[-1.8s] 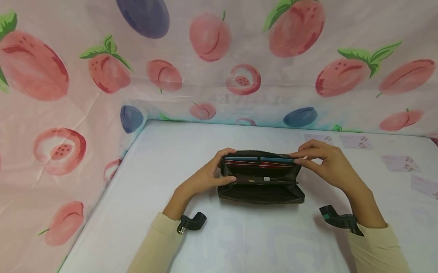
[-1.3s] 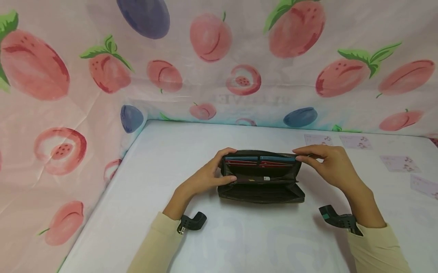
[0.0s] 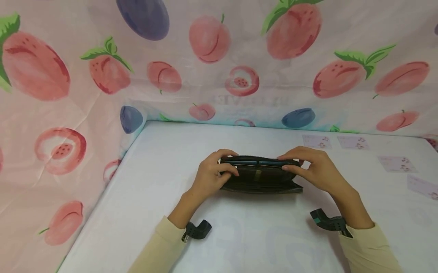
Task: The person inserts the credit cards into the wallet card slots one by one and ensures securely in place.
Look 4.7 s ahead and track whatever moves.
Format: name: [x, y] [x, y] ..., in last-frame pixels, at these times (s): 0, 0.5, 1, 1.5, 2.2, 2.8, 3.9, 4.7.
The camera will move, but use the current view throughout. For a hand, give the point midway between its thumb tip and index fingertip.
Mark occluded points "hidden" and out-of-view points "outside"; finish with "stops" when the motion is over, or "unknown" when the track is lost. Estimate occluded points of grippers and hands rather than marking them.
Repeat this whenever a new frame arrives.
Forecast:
pale pink floral card: [317, 142] [317, 142] [317, 142] [317, 142] [317, 150] [317, 152] [328, 155] [323, 151]
left hand: [236, 170] [243, 181] stops
right hand: [283, 165] [284, 164] [288, 161] [330, 144] [325, 155] [326, 151] [337, 155] [336, 154]

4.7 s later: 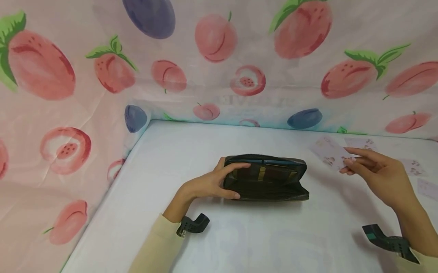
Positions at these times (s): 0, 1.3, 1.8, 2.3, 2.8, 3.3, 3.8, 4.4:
pale pink floral card: [332, 153] [278, 183] [273, 188] [267, 190] [256, 190] [248, 190] [242, 189] [242, 189]
right hand: [345, 156] [295, 185] [290, 191] [285, 193] [272, 195] [263, 197] [255, 197] [255, 195]

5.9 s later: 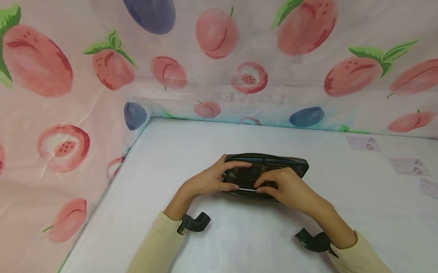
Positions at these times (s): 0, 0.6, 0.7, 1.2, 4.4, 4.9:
right hand: [256, 190] [257, 189] [260, 187] [311, 159] unknown

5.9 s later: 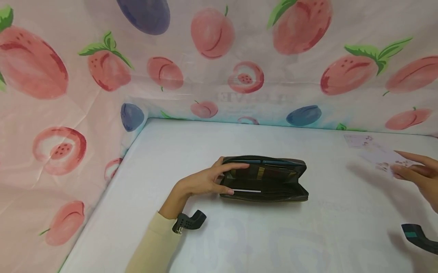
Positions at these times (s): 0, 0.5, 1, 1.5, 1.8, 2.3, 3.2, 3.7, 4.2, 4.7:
pale pink floral card: [383, 159] [360, 160] [335, 164] [301, 172] [288, 174] [275, 180] [280, 191] [278, 195] stops
right hand: [397, 156] [373, 159] [348, 163] [317, 172] [305, 174] [292, 180] [294, 191] [295, 195] stops

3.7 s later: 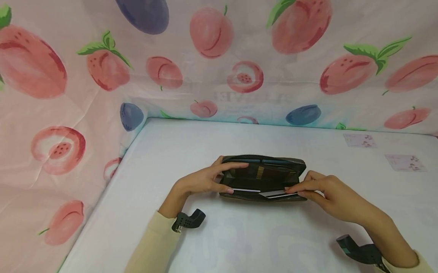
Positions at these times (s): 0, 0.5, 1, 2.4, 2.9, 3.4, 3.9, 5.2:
right hand: [294, 195] [298, 195] [296, 194] [288, 192] [288, 196] [289, 185] stops

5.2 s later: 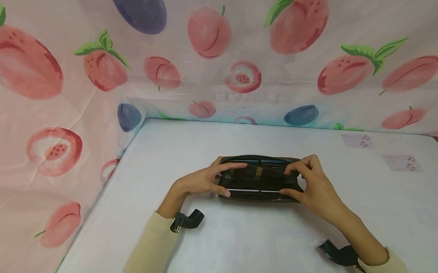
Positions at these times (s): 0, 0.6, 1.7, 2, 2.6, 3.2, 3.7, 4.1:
pale pink floral card: [357, 140] [357, 140] [357, 140] [355, 140] [348, 144] [338, 154] stops
right hand: [285, 184] [285, 184] [351, 142] [352, 144] [343, 151] [335, 161] [339, 155] [339, 155]

